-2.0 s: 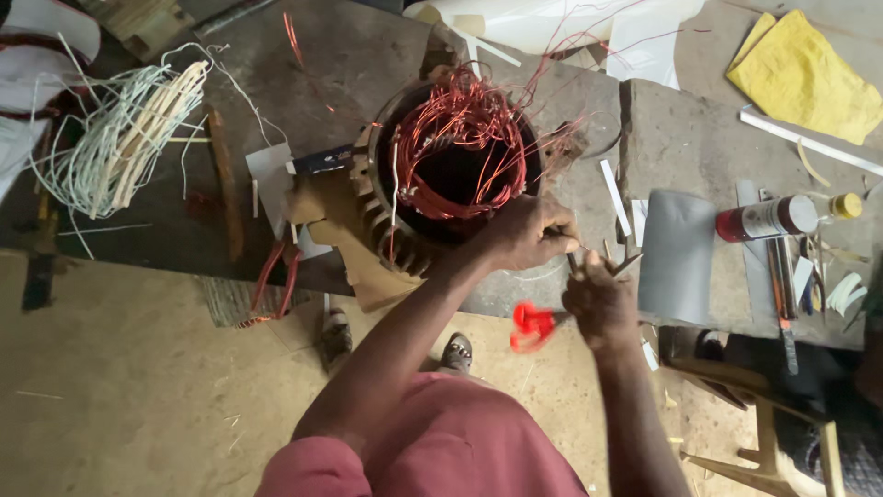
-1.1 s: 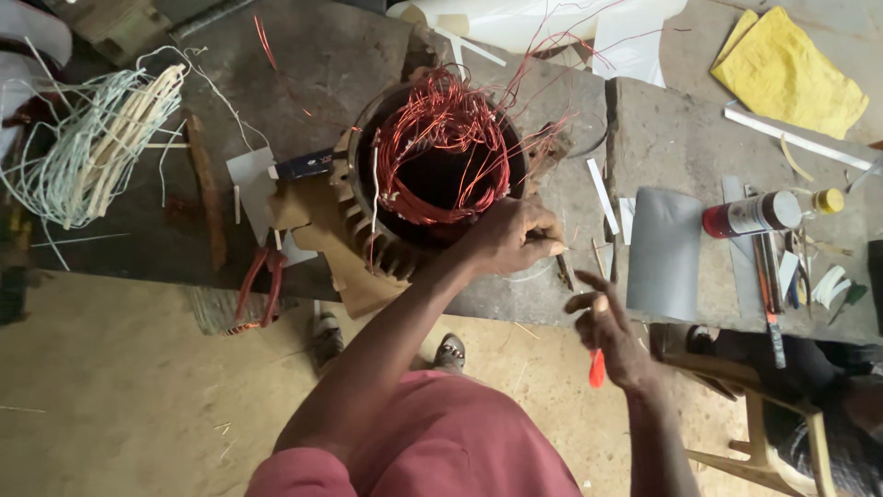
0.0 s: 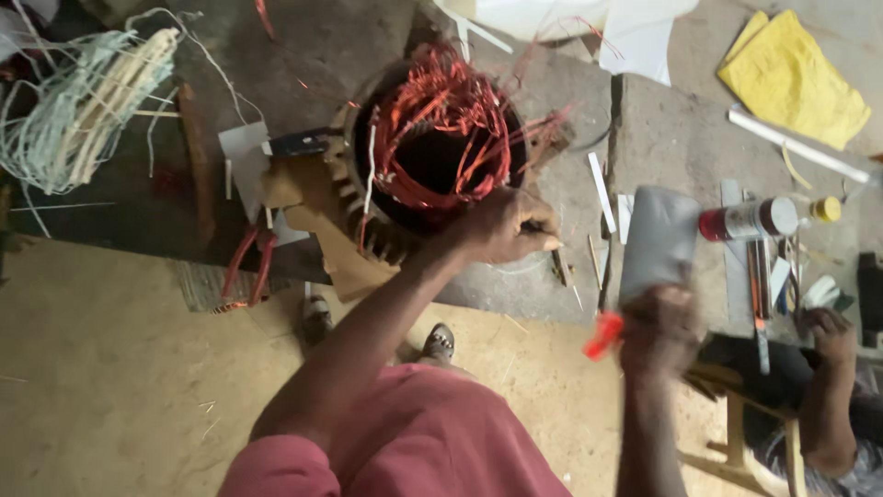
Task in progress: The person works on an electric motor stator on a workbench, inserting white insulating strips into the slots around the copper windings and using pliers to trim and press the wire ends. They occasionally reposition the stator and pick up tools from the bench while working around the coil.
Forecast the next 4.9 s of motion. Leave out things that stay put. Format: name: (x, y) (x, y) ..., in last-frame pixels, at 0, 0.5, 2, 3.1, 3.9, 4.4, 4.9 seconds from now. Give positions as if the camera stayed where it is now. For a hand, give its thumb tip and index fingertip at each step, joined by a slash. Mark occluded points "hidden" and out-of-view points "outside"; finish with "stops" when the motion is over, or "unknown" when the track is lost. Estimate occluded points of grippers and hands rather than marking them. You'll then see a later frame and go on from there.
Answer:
red-handled scissors: (621, 324) (558, 323) hidden hidden (523, 332) (568, 338) (621, 279)
white-sleeved copper lead wire: (549, 246) (547, 247) (546, 247) (541, 237) (529, 230) (530, 241) (529, 243)
left hand: (555, 246)/(550, 237) (549, 246)/(544, 240) (548, 250)/(549, 244) (546, 240)/(547, 234) (535, 234)/(536, 226) (536, 243)/(536, 235) (534, 248)/(534, 237)
right hand: (640, 287)/(654, 253) (586, 269)/(595, 240) (551, 262)/(562, 252) (584, 287)/(574, 275) (558, 282)/(574, 249) (592, 273)/(581, 264) (562, 269)/(579, 255)

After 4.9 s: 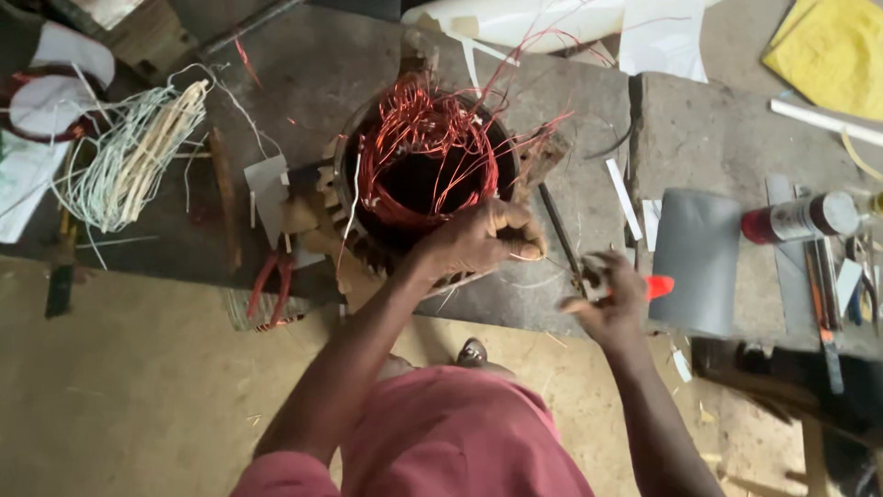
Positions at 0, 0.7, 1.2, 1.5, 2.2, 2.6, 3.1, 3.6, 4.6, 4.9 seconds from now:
red-handled scissors: (637, 290) (721, 210) (690, 283) (539, 296) (555, 347) (523, 297) (576, 318) (536, 336) (697, 178) (679, 176)
white-sleeved copper lead wire: (533, 255) (525, 251) (521, 251) (515, 246) (509, 239) (507, 231) (509, 242) (506, 243) (515, 245) (512, 249)
left hand: (538, 261)/(538, 249) (528, 256)/(528, 244) (525, 256)/(522, 247) (522, 248)/(522, 241) (514, 236)/(511, 232) (509, 233)/(508, 227) (510, 239)/(510, 235) (513, 246)/(511, 241) stops
right hand: (572, 282)/(592, 265) (592, 296)/(614, 298) (584, 344)/(583, 312) (548, 316)/(530, 287) (572, 283)/(546, 284) (535, 249)/(540, 216) (602, 245)/(600, 237) (573, 260)/(560, 282) (590, 263)/(612, 245) (559, 267)/(571, 236)

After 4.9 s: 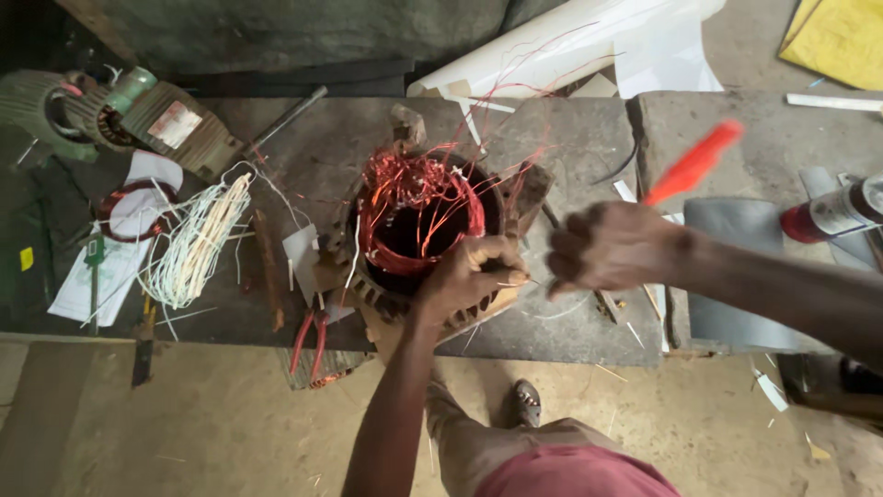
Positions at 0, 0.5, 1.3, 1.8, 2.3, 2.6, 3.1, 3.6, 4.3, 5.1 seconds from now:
red-handled scissors: (662, 189) (578, 347) (537, 356) (530, 374) (541, 344) (629, 270) (707, 240) (609, 288) (565, 319) (591, 327)
white-sleeved copper lead wire: (519, 282) (506, 275) (496, 277) (520, 286) (514, 285) (503, 290) (513, 291) (518, 278) (521, 282) (528, 296)
left hand: (520, 279)/(518, 272) (518, 274)/(513, 269) (504, 275)/(495, 273) (523, 280)/(522, 276) (514, 286)/(517, 276) (508, 290)/(510, 282) (516, 291)/(513, 284) (520, 274)/(519, 271) (525, 283)/(523, 277) (529, 299)/(531, 289)
right hand: (564, 293)/(569, 261) (536, 310)/(523, 269) (518, 304)/(507, 267) (546, 288)/(533, 312) (528, 303)/(533, 301) (553, 318)/(580, 293) (613, 306)/(625, 294) (542, 277)/(558, 264) (540, 269)/(540, 266) (583, 302)/(596, 302)

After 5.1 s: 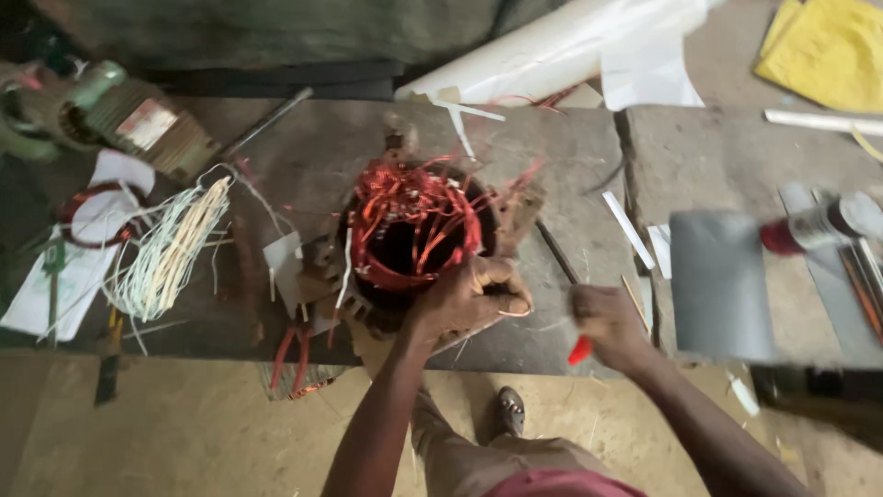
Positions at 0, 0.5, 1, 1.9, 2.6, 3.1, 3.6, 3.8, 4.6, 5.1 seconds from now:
red-handled scissors: (584, 342) (644, 205) (648, 196) (608, 385) (627, 182) (685, 217) (616, 395) (640, 323) (594, 346) (569, 359)
white-sleeved copper lead wire: (521, 311) (540, 315) (543, 312) (534, 306) (537, 303) (540, 304) (544, 310) (542, 302) (539, 297) (534, 301)
left hand: (522, 313)/(524, 303) (535, 321)/(536, 307) (544, 319)/(547, 301) (536, 310)/(536, 296) (543, 308)/(544, 293) (546, 306)/(547, 292) (546, 308)/(546, 296) (545, 305)/(544, 295) (544, 303)/(538, 291) (538, 305)/(537, 293)
right hand: (577, 318)/(588, 316) (601, 294)/(605, 289) (621, 307)/(628, 279) (598, 315)/(609, 338) (571, 283)/(583, 262) (611, 220)/(613, 254) (616, 305)/(611, 331) (608, 326)/(638, 313) (555, 299)/(565, 289) (585, 278)/(561, 302)

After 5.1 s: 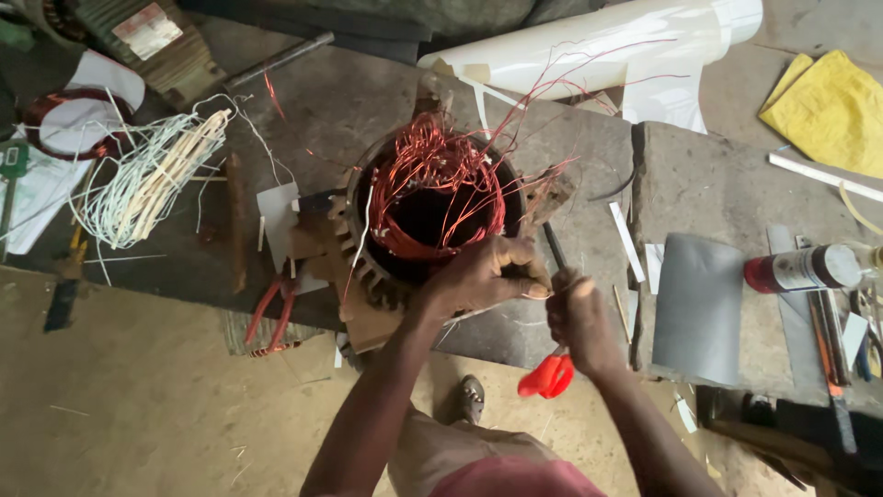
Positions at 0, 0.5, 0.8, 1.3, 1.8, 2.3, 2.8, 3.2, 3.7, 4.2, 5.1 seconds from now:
red-handled scissors: (557, 356) (563, 353) (634, 367) (567, 382) (582, 407) (600, 363) (688, 207) (707, 191) (569, 392) (534, 380) (641, 395)
left hand: (543, 299)/(543, 287) (540, 301)/(544, 289) (544, 299)/(545, 289) (535, 299)/(536, 287) (534, 298)/(531, 288) (535, 302)/(533, 292) (549, 295)/(554, 281) (556, 294)/(560, 281) (541, 303)/(536, 289) (518, 302)/(531, 301) (533, 297)/(535, 289)
right hand: (588, 281)/(557, 301) (559, 300)/(562, 290) (643, 316)/(632, 319) (558, 327)/(552, 299) (584, 343)/(585, 300) (600, 309)/(598, 301) (614, 293)/(621, 270) (636, 258)/(644, 253) (588, 313)/(580, 331) (556, 325)/(547, 337) (662, 326)/(659, 329)

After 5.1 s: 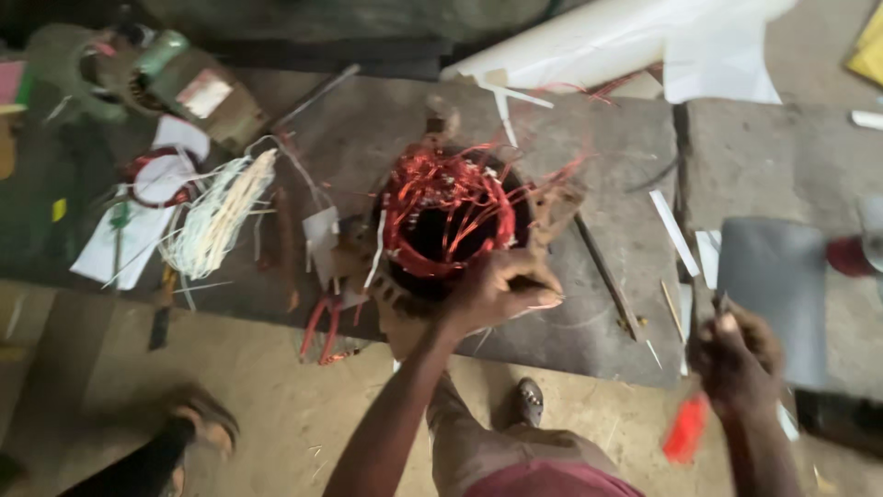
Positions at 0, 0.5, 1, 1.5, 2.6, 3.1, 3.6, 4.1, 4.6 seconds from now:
red-handled scissors: (697, 398) (649, 401) (605, 392) (564, 365) (592, 438) (579, 402) (480, 358) (507, 345) (537, 337)
white-sleeved copper lead wire: (550, 302) (572, 317) (569, 313) (557, 308) (517, 297) stops
white-sleeved copper lead wire: (378, 251) (378, 251) (378, 251) (378, 251) (375, 264) (388, 254) (358, 244) (383, 266) (399, 274)
left hand: (556, 302)/(557, 293) (569, 322)/(578, 308) (557, 294)/(550, 278) (552, 308)/(557, 302) (391, 325)/(380, 312) (412, 278)/(423, 274) (411, 319)/(417, 307) (431, 319)/(443, 317) (435, 322)/(460, 320)
right hand: (717, 322)/(713, 325) (625, 342)/(615, 333) (581, 336)/(578, 317) (590, 319)/(585, 329) (635, 379)/(616, 377) (593, 392)/(591, 375) (403, 348)/(440, 320) (440, 350)/(465, 339) (444, 367)/(473, 349)

